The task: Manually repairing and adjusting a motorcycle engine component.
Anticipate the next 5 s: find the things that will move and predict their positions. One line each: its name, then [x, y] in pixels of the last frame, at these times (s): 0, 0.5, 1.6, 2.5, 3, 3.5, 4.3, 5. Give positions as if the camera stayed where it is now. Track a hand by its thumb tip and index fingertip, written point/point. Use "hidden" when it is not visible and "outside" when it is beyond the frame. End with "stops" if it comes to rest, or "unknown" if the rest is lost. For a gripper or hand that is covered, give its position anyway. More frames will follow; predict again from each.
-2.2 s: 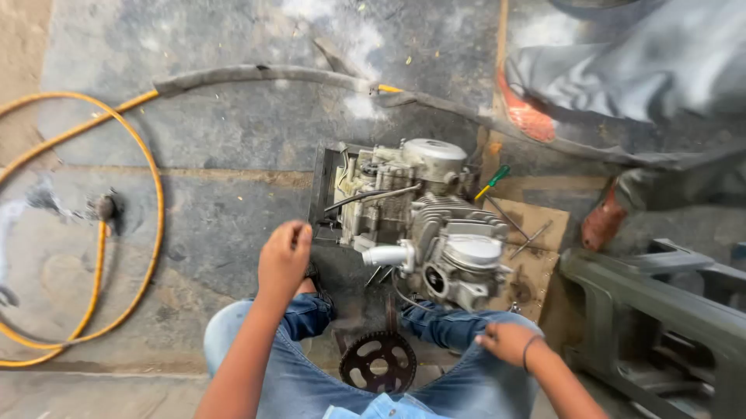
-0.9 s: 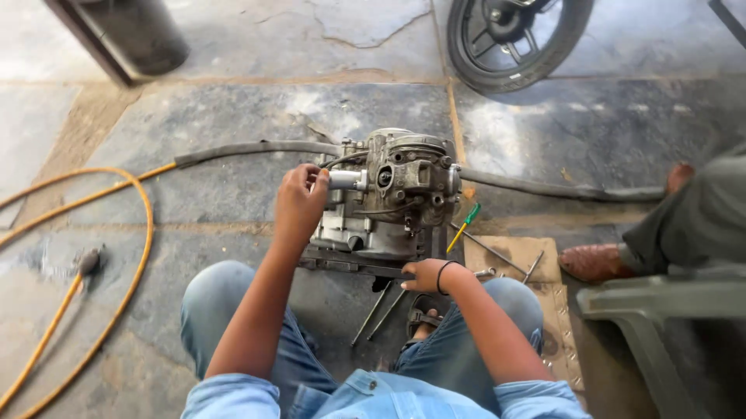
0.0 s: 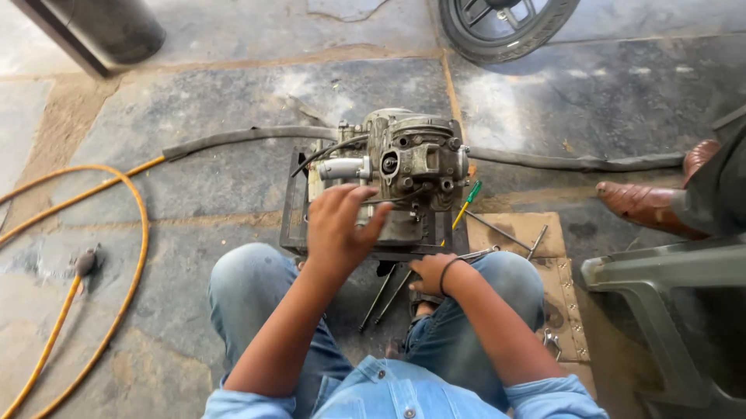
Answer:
left hand: [388, 206]/[371, 189] [419, 213]/[413, 194] unknown
right hand: [412, 289]/[412, 270] [414, 296]/[414, 270] [507, 124]/[525, 92] [438, 202]/[483, 162] [459, 196]/[489, 162] [478, 189]/[490, 170] [486, 183]/[489, 175] [552, 288]/[553, 286]

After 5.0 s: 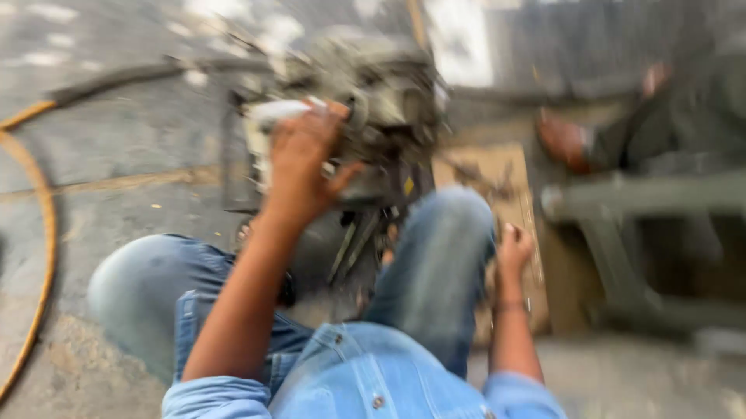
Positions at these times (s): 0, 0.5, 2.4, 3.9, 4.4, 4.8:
round silver valve cover: hidden [473, 289] hidden hidden hidden [530, 229]
left hand: [359, 169]/[342, 108] [358, 172]/[321, 143] [252, 231]/[244, 211] unknown
right hand: [510, 230]/[511, 228] [466, 298]/[474, 295] [452, 284]/[454, 286] [495, 264]/[502, 258] [509, 262]/[509, 262] [533, 220]/[534, 217]

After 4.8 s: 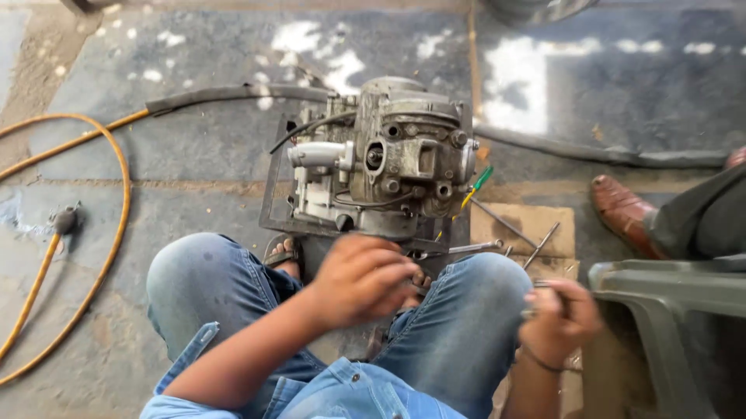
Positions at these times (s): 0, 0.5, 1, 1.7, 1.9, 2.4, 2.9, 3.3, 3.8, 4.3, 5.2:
round silver valve cover: [545, 300] [484, 275] [419, 249] [397, 253] [386, 210] [389, 154] [398, 156] [389, 162] [389, 160] stops
left hand: [410, 283]/[407, 258] [389, 277]/[398, 248] [375, 218]/[380, 221] [402, 284]/[383, 230] [385, 243]/[373, 177] [381, 188]/[386, 124] [389, 190]/[394, 126] [390, 192]/[394, 128] [388, 188]/[390, 127] [391, 185]/[377, 137] [387, 187]/[379, 137]
right hand: [550, 291]/[551, 287] [416, 258]/[413, 250] [444, 216]/[406, 218] [470, 241]/[401, 205] [463, 234]/[410, 214] [452, 232]/[413, 223] [414, 257]/[423, 240] [407, 183]/[398, 148] [390, 166]/[393, 146] [394, 166]/[396, 144] [391, 176]/[386, 141]

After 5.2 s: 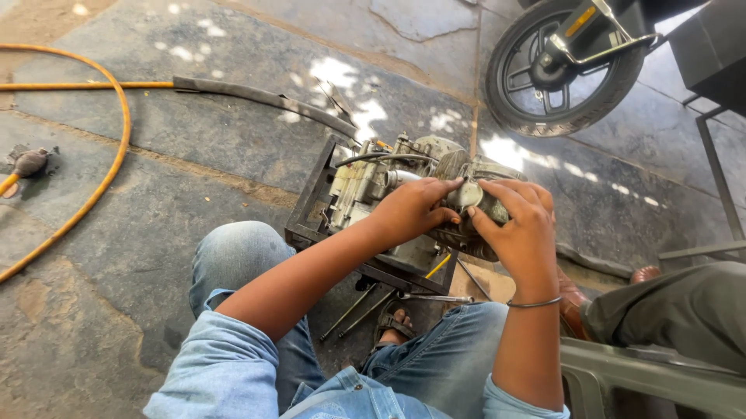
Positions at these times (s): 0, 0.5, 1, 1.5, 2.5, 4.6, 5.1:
short dark bolt: hidden hidden hidden [450, 173] [464, 178] hidden hidden
left hand: [455, 218]/[460, 176] [447, 195]/[441, 174] [446, 175]/[455, 151] [461, 178]/[459, 157] [456, 177]/[455, 170] unknown
right hand: [474, 211]/[482, 184] [474, 209]/[484, 186] [472, 212]/[480, 188] [474, 212]/[484, 187] [471, 211]/[481, 188] outside [450, 357]/[453, 359]

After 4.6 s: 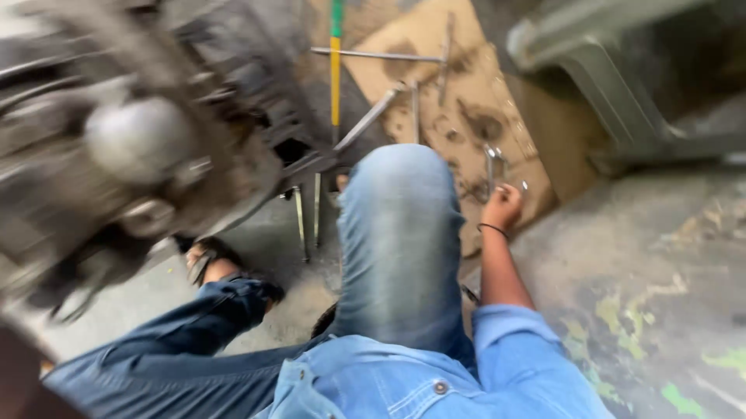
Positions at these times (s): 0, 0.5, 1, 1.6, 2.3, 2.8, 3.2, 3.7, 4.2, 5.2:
round silver valve cover: hidden hidden [8, 254] [53, 134] [56, 101] hidden hidden hidden [85, 124] hidden
short dark bolt: hidden [442, 129] [465, 104] [534, 25] [113, 130] [1, 205] [15, 192] [63, 175] [107, 160] hidden
right hand: [501, 187]/[504, 183] [449, 142]/[455, 139] [461, 120]/[461, 123] [561, 9]/[533, 23] [96, 128]/[82, 88] [3, 208]/outside [17, 195]/outside [53, 198]/[23, 205] [201, 250]/[180, 256] [315, 198]/[316, 193]

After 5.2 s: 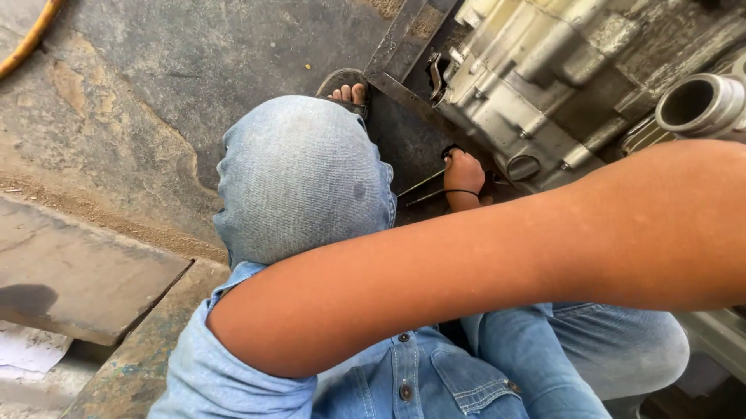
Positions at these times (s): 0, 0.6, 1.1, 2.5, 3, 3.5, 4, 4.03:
left hand: [744, 264]/[714, 261] outside/[724, 262] outside outside outside outside outside outside
right hand: [436, 170]/[438, 165] [446, 158]/[448, 155] [505, 253]/[500, 242] outside outside outside outside outside

